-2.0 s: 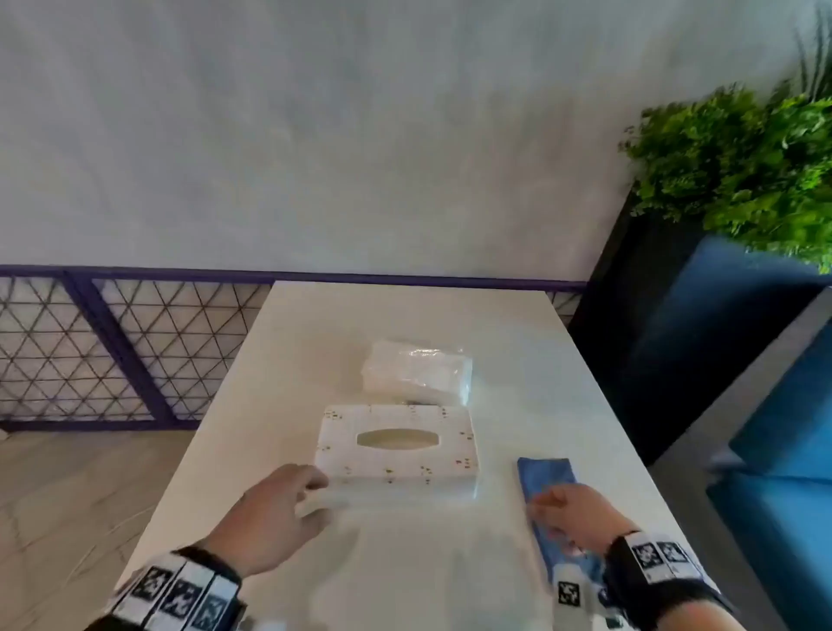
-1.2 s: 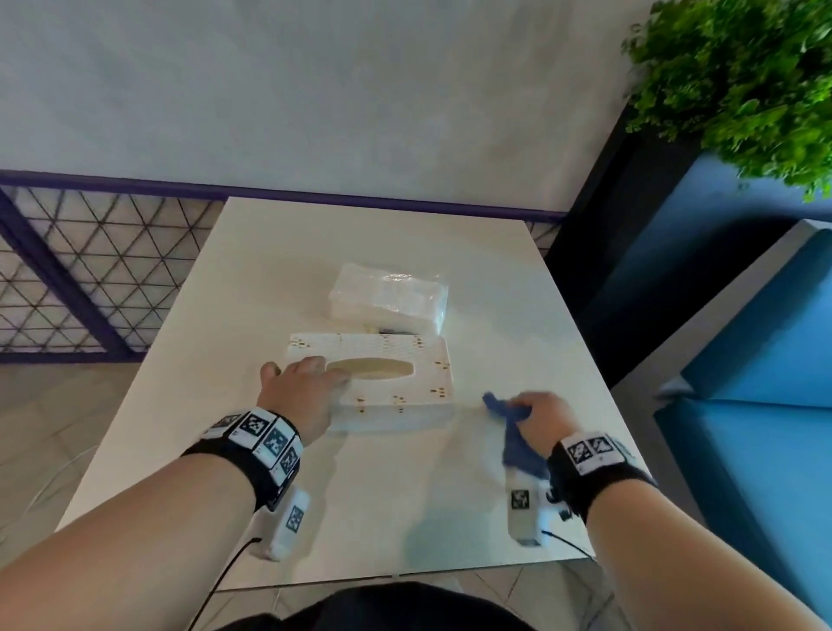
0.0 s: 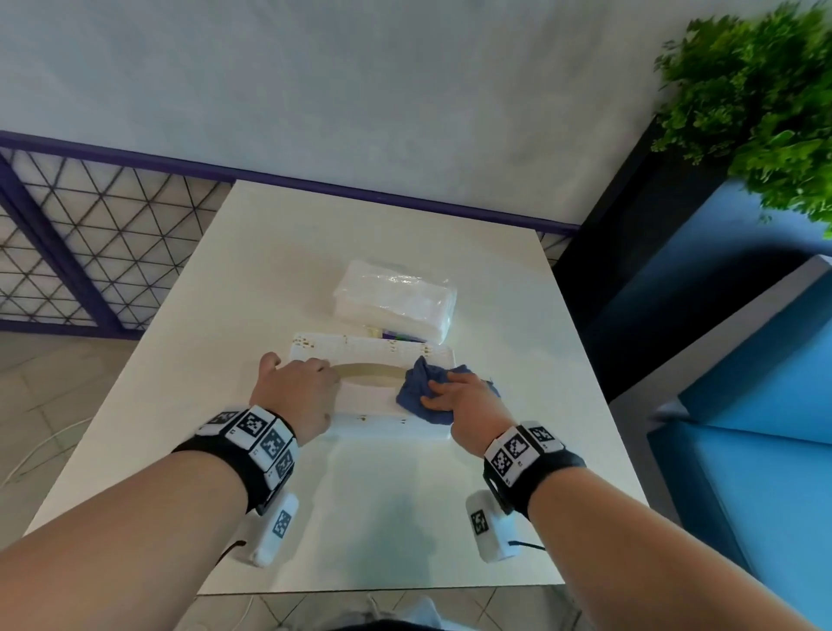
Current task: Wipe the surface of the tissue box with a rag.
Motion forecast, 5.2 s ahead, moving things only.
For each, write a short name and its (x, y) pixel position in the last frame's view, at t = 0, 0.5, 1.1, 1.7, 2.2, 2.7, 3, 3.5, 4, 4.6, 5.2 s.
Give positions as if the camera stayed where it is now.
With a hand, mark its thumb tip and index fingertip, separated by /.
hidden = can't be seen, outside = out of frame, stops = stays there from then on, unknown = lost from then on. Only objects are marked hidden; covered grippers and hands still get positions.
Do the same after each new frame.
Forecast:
white tissue box cover: (370, 384) (372, 383) (373, 382) (398, 415) (392, 404) (388, 395) (387, 397) (391, 386) (381, 423) (372, 423) (366, 432)
blue rag: (430, 389) (429, 352) (426, 350) (533, 415) (440, 410) (406, 393) (411, 382) (394, 449) (503, 348) (416, 364) (388, 363)
left hand: (328, 405)/(338, 374) (320, 397)/(342, 379) (319, 397)/(341, 382) (331, 379)/(370, 350) (391, 480)/(385, 421) (386, 476)/(377, 402) (387, 481)/(373, 398) (387, 481)/(370, 399) (368, 446)/(361, 385) (358, 452)/(354, 387) (355, 458)/(354, 389)
right hand: (443, 419)/(421, 404) (449, 385)/(422, 349) (434, 391)/(414, 353) (534, 410)/(528, 407) (443, 386)/(427, 358) (388, 413)/(404, 372) (396, 400)/(407, 361) (388, 472)/(392, 459) (501, 326)/(495, 302) (433, 403)/(417, 367) (408, 394)/(374, 363)

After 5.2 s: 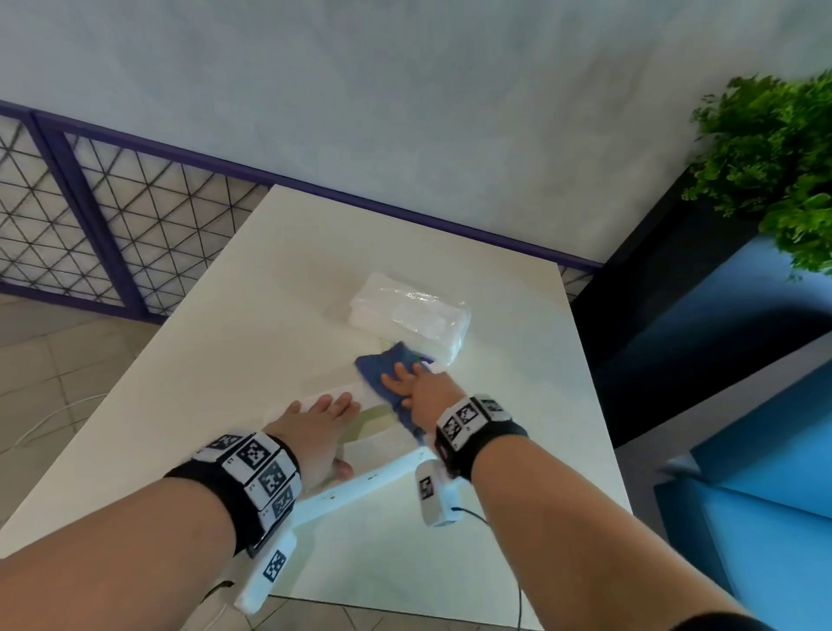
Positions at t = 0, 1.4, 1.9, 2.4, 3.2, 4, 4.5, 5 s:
white tissue box cover: (364, 442) (367, 439) (377, 438) (398, 390) (404, 365) (415, 370) (406, 347) (419, 355)
blue rag: (395, 377) (436, 414) (531, 474) (460, 445) (471, 330) (483, 306) (478, 325) (469, 388)
left hand: (350, 468)/(359, 398) (354, 466)/(360, 398) (330, 457)/(363, 431) (392, 377)/(403, 353) (395, 348)/(414, 321) (401, 351)/(414, 324) (395, 335)/(410, 316) (406, 443)/(420, 338)
right hand: (411, 410)/(381, 375) (453, 437)/(424, 408) (552, 464)/(538, 446) (482, 429)/(467, 393) (443, 336)/(480, 293) (472, 293)/(494, 268) (461, 316)/(499, 283) (479, 338)/(483, 342)

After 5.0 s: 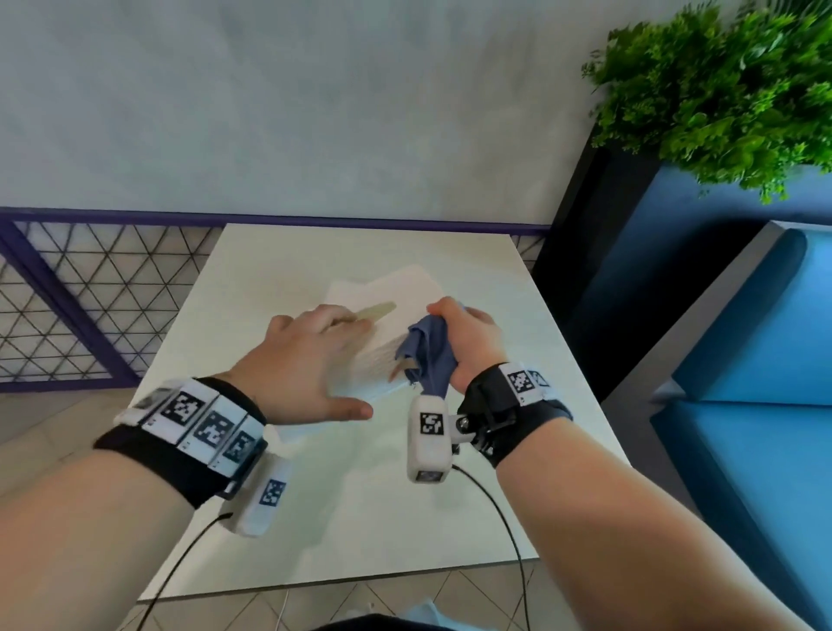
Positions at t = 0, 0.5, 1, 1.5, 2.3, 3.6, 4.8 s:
white tissue box cover: (370, 332) (348, 294) (361, 297) (358, 290) (343, 295) (362, 312) (360, 320)
blue rag: (428, 353) (454, 301) (411, 251) (407, 251) (418, 274) (453, 295) (436, 321)
left hand: (374, 408)/(370, 318) (321, 353)/(309, 272) (346, 334)/(324, 274) (371, 327)/(339, 273) (332, 356)/(304, 258) (319, 368)/(290, 295) (328, 367)/(310, 293)
right hand: (422, 305)/(434, 312) (481, 261)/(473, 268) (399, 240)/(407, 216) (402, 253)/(416, 220) (387, 324)/(374, 231) (452, 265)/(462, 249) (407, 329)/(417, 273)

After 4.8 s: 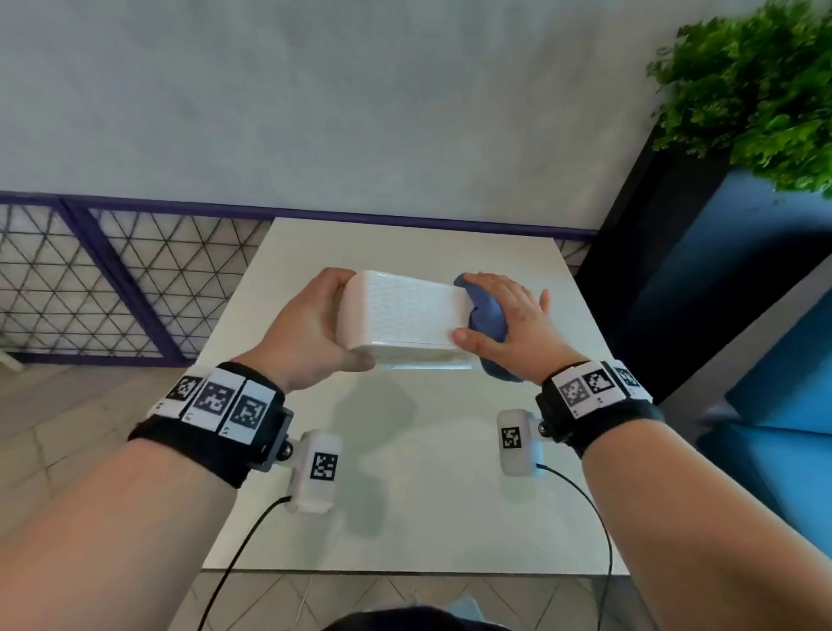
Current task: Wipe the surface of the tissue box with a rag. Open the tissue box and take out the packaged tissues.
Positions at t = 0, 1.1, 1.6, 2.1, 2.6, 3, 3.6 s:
white tissue box cover: (408, 319) (407, 310) (386, 319) (393, 328) (368, 391) (379, 386) (387, 382)
blue rag: (485, 324) (489, 292) (472, 294) (485, 326) (527, 400) (517, 436) hidden
left hand: (375, 364)/(361, 289) (393, 351)/(379, 282) (388, 364)/(371, 295) (374, 375)/(356, 312) (376, 429)/(391, 376) (396, 476)/(397, 408) (386, 460)/(392, 451)
right hand: (456, 331)/(466, 274) (440, 281)/(451, 248) (440, 286)/(438, 252) (472, 296)/(461, 282) (524, 388)/(509, 352) (525, 436)/(526, 410) (444, 367)/(443, 325)

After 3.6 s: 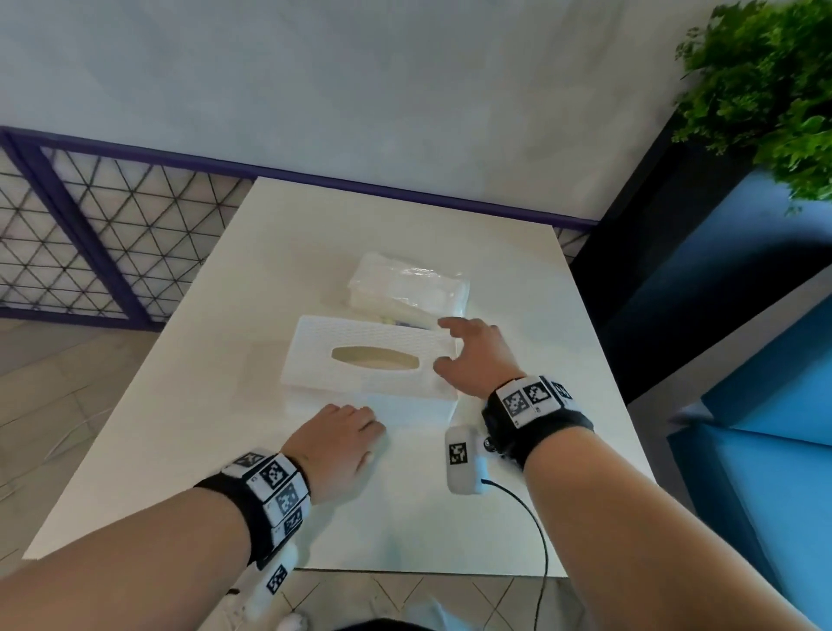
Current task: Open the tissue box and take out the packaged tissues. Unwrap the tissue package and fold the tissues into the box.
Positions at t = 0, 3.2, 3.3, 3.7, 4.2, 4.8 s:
white tissue box cover: (373, 367) (504, 308) stops
clear plastic tissue package: (408, 290) hidden hidden (214, 385) (228, 430) (236, 441)

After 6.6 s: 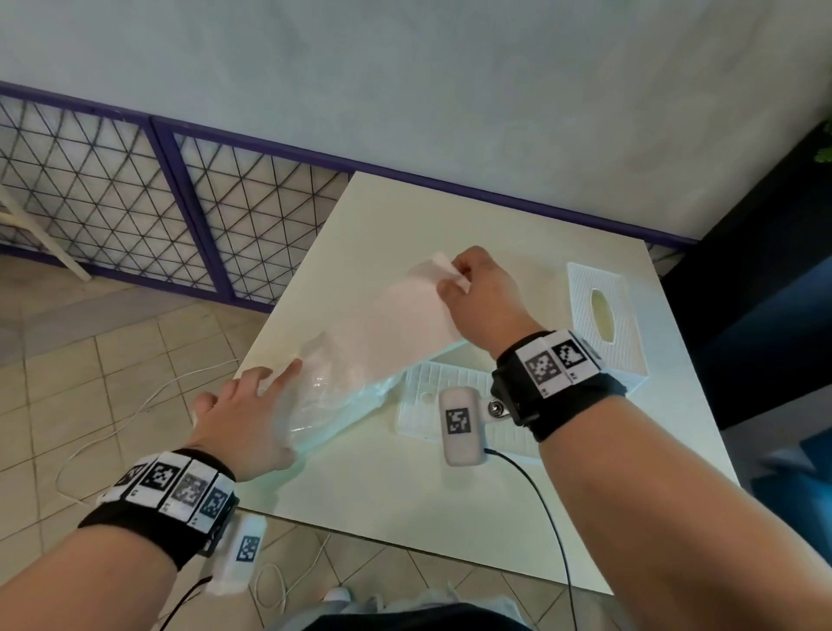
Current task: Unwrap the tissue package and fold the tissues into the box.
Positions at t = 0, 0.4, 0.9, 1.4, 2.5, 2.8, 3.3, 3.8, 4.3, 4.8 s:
clear plastic tissue package: (318, 403) (274, 409) stops
stack of white tissues: (394, 325) (469, 278) (489, 403) (473, 408) (492, 336) (496, 360) (478, 420) (483, 393) (489, 416) (489, 407)
left hand: (309, 460)/(296, 354) (375, 338)/(423, 406) (425, 377)/(415, 389) (443, 417)/(429, 396) (431, 434)/(416, 387) (429, 405)/(413, 393) (442, 423)/(430, 390) (444, 420)/(437, 397) (455, 439)/(450, 394) (456, 408)/(447, 393)
right hand: (449, 273)/(451, 263) (511, 234)/(521, 230) (544, 395)/(545, 396) (515, 415)/(530, 402) (530, 317)/(537, 309) (550, 345)/(554, 332) (507, 437)/(548, 410) (531, 426)/(540, 401) (528, 441)/(552, 404) (530, 423)/(548, 391)

